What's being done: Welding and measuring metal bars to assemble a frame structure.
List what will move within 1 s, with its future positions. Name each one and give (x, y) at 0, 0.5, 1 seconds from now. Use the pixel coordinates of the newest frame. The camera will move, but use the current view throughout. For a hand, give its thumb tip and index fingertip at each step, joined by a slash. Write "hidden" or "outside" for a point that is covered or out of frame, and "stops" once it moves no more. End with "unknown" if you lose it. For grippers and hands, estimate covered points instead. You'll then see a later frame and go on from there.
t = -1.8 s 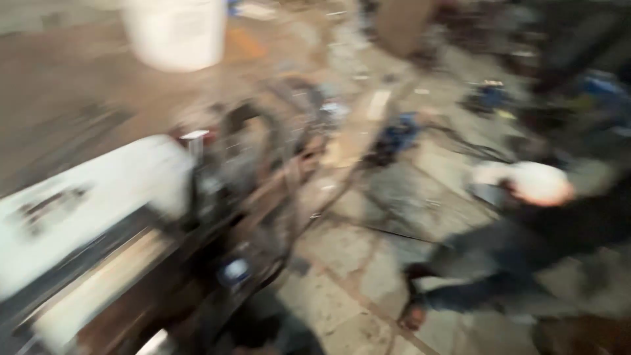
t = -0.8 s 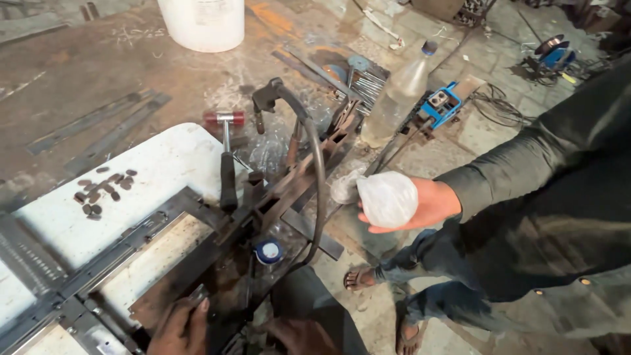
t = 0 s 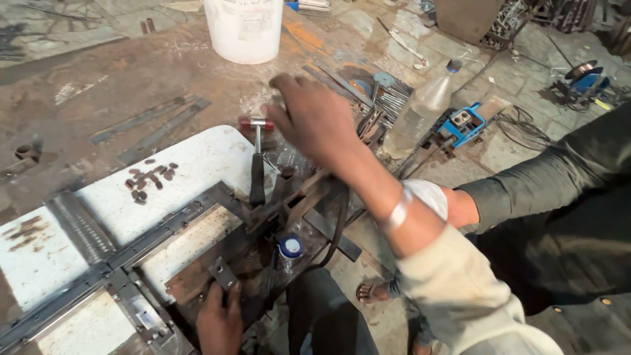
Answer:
black welding torch with hose: (316, 100) (314, 105) (285, 110)
short flat metal bar with holes: (224, 274) (250, 272) (246, 276)
left hand: (237, 285)/(229, 284) (241, 291)/(236, 289) (244, 304)/(233, 286)
right hand: (265, 109)/(277, 88) (277, 106)/(279, 95) (277, 106)/(290, 100)

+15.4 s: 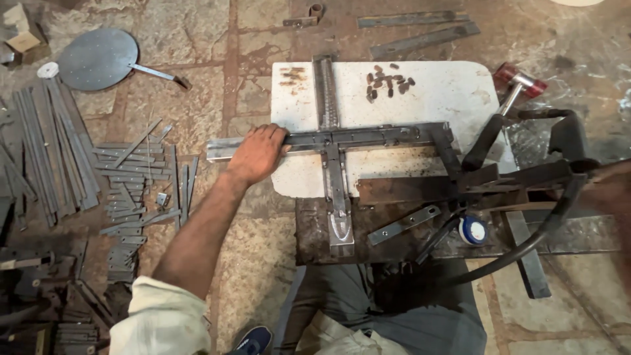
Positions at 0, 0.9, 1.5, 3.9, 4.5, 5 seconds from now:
T-shaped welded metal bar assembly: (332, 140) (295, 107) (225, 123) (414, 107) (484, 84) (505, 72)
steel try square: hidden hidden hidden (537, 231) (565, 177) (577, 179)
left hand: (289, 148)/(284, 136) (263, 143)/(243, 136) (239, 185)/(246, 193) (391, 196)/(400, 204) (426, 197)/(433, 211) (438, 194)/(455, 211)
right hand: (579, 215)/(590, 189) (399, 265)/(406, 249) (465, 269)/(472, 258) (458, 281)/(452, 265) (477, 237)/(494, 209) (484, 245)/(499, 224)

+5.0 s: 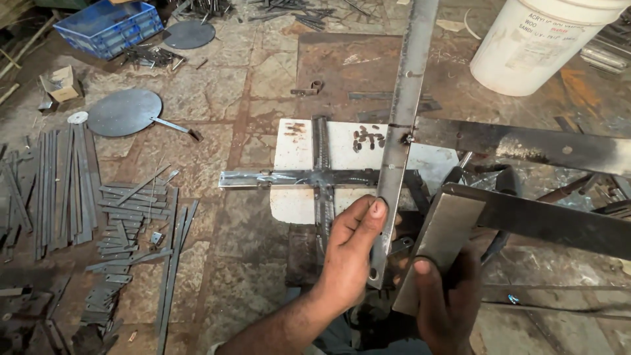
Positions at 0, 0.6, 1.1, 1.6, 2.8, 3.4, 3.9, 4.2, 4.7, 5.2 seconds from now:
T-shaped welded metal bar assembly: (404, 136) (383, 141) (363, 203) (371, 215) (374, 230) (360, 228) (353, 231) (353, 232) (373, 224) (364, 221)
steel try square: (473, 209) (476, 238) (520, 250) (437, 248) (410, 261) (391, 256) (389, 252) (390, 252) (401, 252) (404, 250)
left hand: (378, 205)/(394, 225) (359, 207)/(369, 222) (303, 213)/(288, 218) (300, 215)/(285, 219) (306, 225)/(288, 226) (295, 225)/(279, 226) (282, 224)/(270, 234) (280, 225)/(271, 233) (305, 221)/(288, 223) (294, 222)/(281, 224)
right hand: (425, 263)/(434, 247) (425, 310)/(437, 294) (499, 315)/(512, 296) (416, 306)/(430, 280) (388, 316)/(397, 282) (379, 304)/(382, 279) (384, 304)/(385, 269) (383, 303)/(385, 270) (383, 308)/(392, 274) (388, 307)/(397, 277)

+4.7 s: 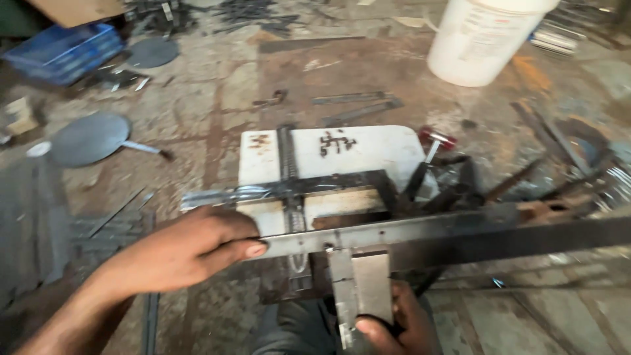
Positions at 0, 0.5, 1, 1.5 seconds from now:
T-shaped welded metal bar assembly: (337, 242) (325, 241) (241, 209) (235, 233)
steel try square: (378, 259) (381, 256) (429, 265) (421, 273)
left hand: (262, 251)/(248, 252) (249, 255)/(240, 256) (201, 261)/(208, 277) (203, 291)/(207, 307)
right hand: (365, 321)/(372, 283) (371, 318)/(379, 284) (411, 313)/(430, 291) (406, 328)/(422, 289)

